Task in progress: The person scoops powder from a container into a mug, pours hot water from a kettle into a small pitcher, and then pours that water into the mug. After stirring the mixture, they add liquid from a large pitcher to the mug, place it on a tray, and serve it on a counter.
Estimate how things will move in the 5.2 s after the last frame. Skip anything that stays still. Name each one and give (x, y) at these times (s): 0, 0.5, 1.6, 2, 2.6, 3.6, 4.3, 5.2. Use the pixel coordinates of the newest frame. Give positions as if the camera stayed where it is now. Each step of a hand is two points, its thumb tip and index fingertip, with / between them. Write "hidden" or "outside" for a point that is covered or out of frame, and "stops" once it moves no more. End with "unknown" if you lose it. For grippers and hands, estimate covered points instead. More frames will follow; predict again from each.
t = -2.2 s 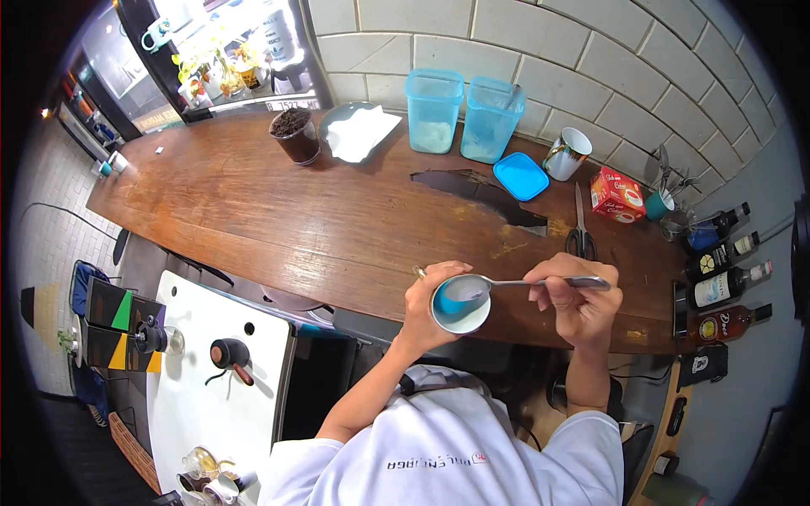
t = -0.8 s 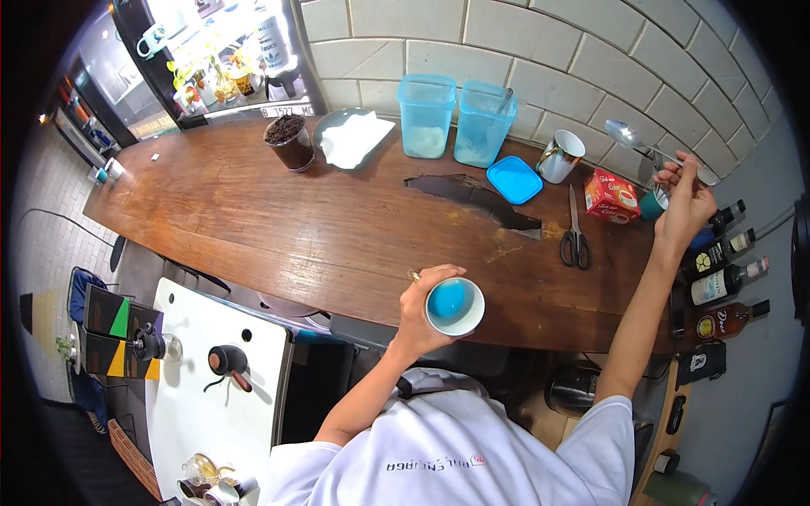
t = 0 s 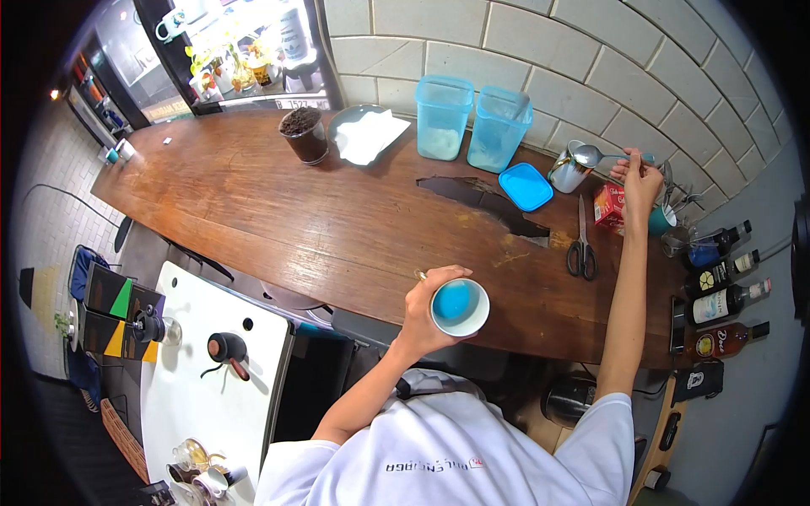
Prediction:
white and brown mug with gold handle: (458, 306) (459, 306) (454, 291) (453, 283) (452, 285) (448, 288) (307, 419) outside
left hand: (482, 325)/(461, 272) (481, 324)/(461, 271) (477, 307)/(454, 257) (478, 296)/(456, 246) (473, 315)/(432, 223) (477, 306)/(450, 241) (338, 432)/(284, 401) outside
right hand: (633, 150)/(622, 150) (619, 151)/(607, 153) (623, 171)/(617, 170) (544, 252)/(542, 231) (471, 308)/(466, 263) (436, 313)/(453, 270) (316, 433)/(302, 400) outside

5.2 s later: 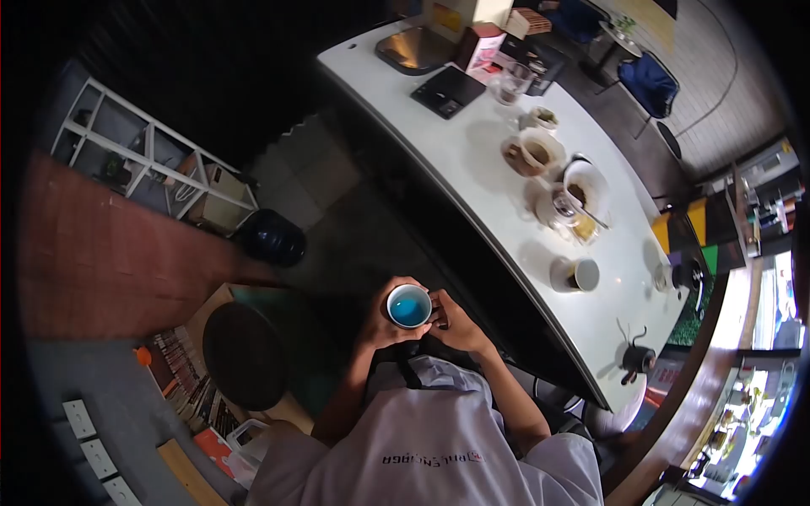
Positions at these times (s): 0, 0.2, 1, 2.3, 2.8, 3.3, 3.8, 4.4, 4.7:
white and brown mug with gold handle: (409, 306) (392, 280) (306, 186) (324, 208) (310, 211) (304, 220) (312, 205) (320, 211) (322, 210)
translucent plastic water pitcher: hidden hidden (332, 130) (369, 161) (354, 181) (312, 174) (312, 175) (307, 181) (309, 181)
left hand: (430, 330)/(420, 289) (415, 298)/(399, 261) (321, 187)/(306, 173) (338, 206)/(319, 203) (323, 208)/(305, 205) (316, 215)/(298, 214) (321, 203)/(305, 196) (327, 209)/(315, 203) (328, 209)/(315, 202)
right hand: (428, 326)/(426, 303) (430, 290)/(415, 278) (388, 209)/(390, 211) (411, 183)/(412, 185) (405, 211)/(406, 218) (364, 219)/(369, 216) (348, 193)/(352, 185) (324, 191)/(338, 185) (325, 192)/(339, 187)

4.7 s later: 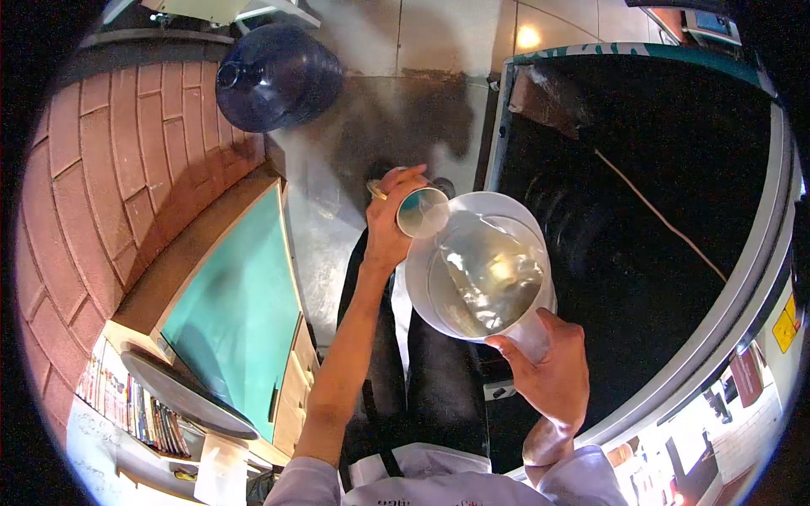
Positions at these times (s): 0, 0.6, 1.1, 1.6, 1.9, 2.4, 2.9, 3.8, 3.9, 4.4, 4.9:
white and brown mug with gold handle: (421, 211) (425, 208) (428, 206) (424, 189) (408, 182) (394, 202) (400, 241) (271, 442) (255, 437) (199, 421) (178, 382)
translucent plastic water pitcher: (481, 267) (480, 266) (492, 265) (514, 250) (531, 196) (559, 159) (554, 161) (553, 177) stops
left hand: (433, 211)/(422, 180) (444, 213)/(426, 177) (449, 213)/(430, 176) (452, 193)/(428, 158) (446, 191)/(410, 145) (435, 206)/(395, 166) (444, 244)/(403, 205) (303, 500)/(234, 492) (273, 489)/(215, 479) (212, 465)/(169, 447) (229, 434)/(210, 429)
right hand: (484, 340)/(515, 332) (487, 337)/(519, 329) (492, 338)/(526, 336) (515, 327)/(524, 311) (519, 253)/(525, 244) (559, 183)/(553, 179) (545, 183)/(547, 180) (316, 469)/(233, 461) (283, 464)/(223, 449) (209, 441)/(181, 429) (193, 418)/(161, 399)

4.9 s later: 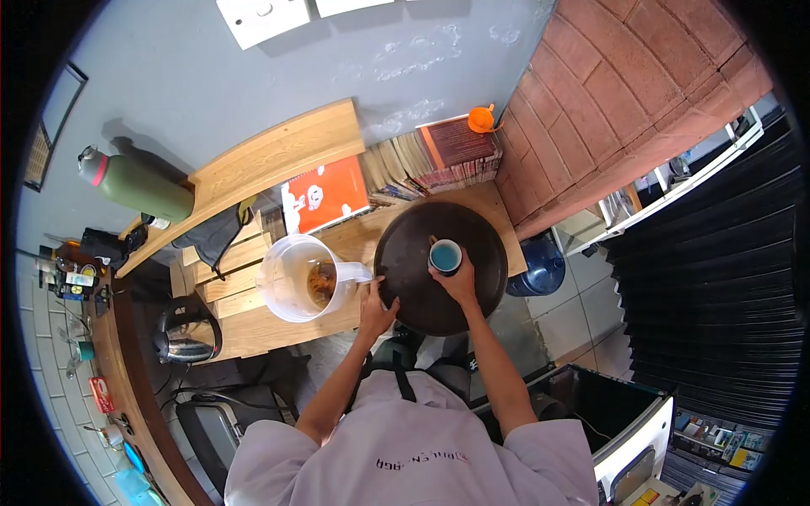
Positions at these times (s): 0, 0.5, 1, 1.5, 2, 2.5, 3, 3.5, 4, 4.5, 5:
white and brown mug with gold handle: (444, 257) (446, 257) (446, 258) (494, 275) (601, 327) (669, 361) (696, 373) (702, 400) (704, 426) (697, 449) (682, 482)
round dark brown serving tray: (440, 268) (441, 267) (443, 269) (488, 284) (594, 338) (661, 369) (692, 372) (700, 396) (704, 420) (698, 442) (684, 476)
left hand: (398, 301)/(383, 276) (399, 281)/(375, 266) (381, 262)/(374, 254) (426, 253)/(418, 249) (559, 292)/(559, 289) (656, 317)/(654, 316) (708, 329)/(699, 327) (719, 361)/(710, 361) (720, 397)/(715, 400) (712, 428)/(707, 431) (696, 466)/(691, 468)
right hand: (430, 271)/(449, 245) (503, 276)/(526, 268) (508, 273)/(510, 273) (551, 306)/(546, 312) (622, 374)/(615, 379) (659, 415)/(658, 414) (672, 420)/(665, 424) (674, 438)/(668, 442) (679, 448)/(676, 449) (676, 462)/(672, 463) (667, 486)/(664, 487)

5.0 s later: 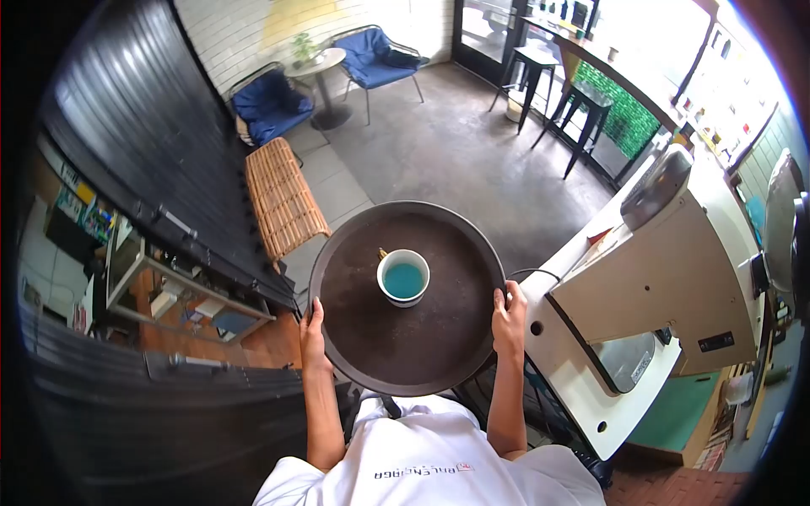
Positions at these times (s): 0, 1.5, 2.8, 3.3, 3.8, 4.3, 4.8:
white and brown mug with gold handle: (404, 277) (548, 107) (622, 75) (640, 69) (649, 84) stops
round dark brown serving tray: (408, 297) (541, 120) (614, 95) (618, 90) (611, 87) stops
left hand: (316, 300)/(325, 293) (489, 98)/(504, 100) (584, 74)/(595, 82) (590, 70)/(599, 76) (584, 68)/(592, 74) stops
right hand: (496, 292)/(496, 289) (590, 153)/(588, 153) (615, 81)/(622, 77) (635, 74)/(640, 71) (644, 85)/(651, 87) (642, 83)/(649, 85) (643, 88)/(652, 92)

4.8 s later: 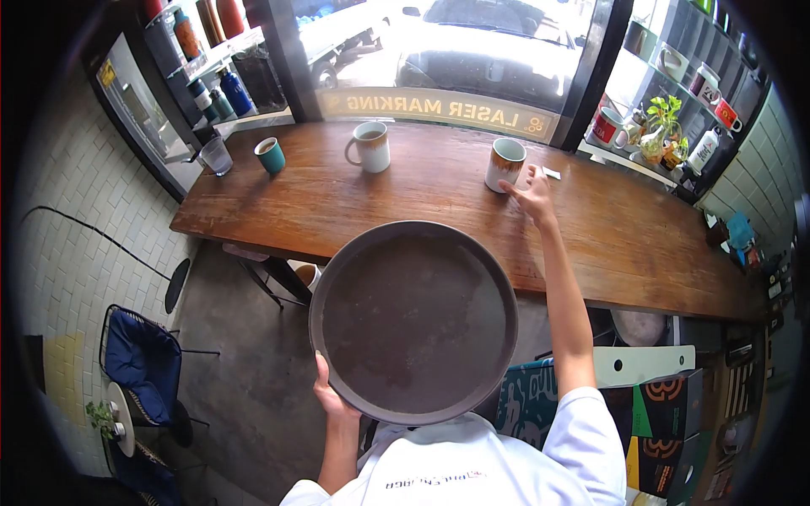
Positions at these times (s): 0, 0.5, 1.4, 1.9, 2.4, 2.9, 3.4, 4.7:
round dark brown serving tray: (413, 323) (459, 356) outside outside hidden hidden hidden hidden
left hand: (313, 356)/(339, 335) (349, 320)/(383, 317) outside outside unknown
right hand: (499, 183)/(521, 167) (574, 366)/(562, 345) outside unknown

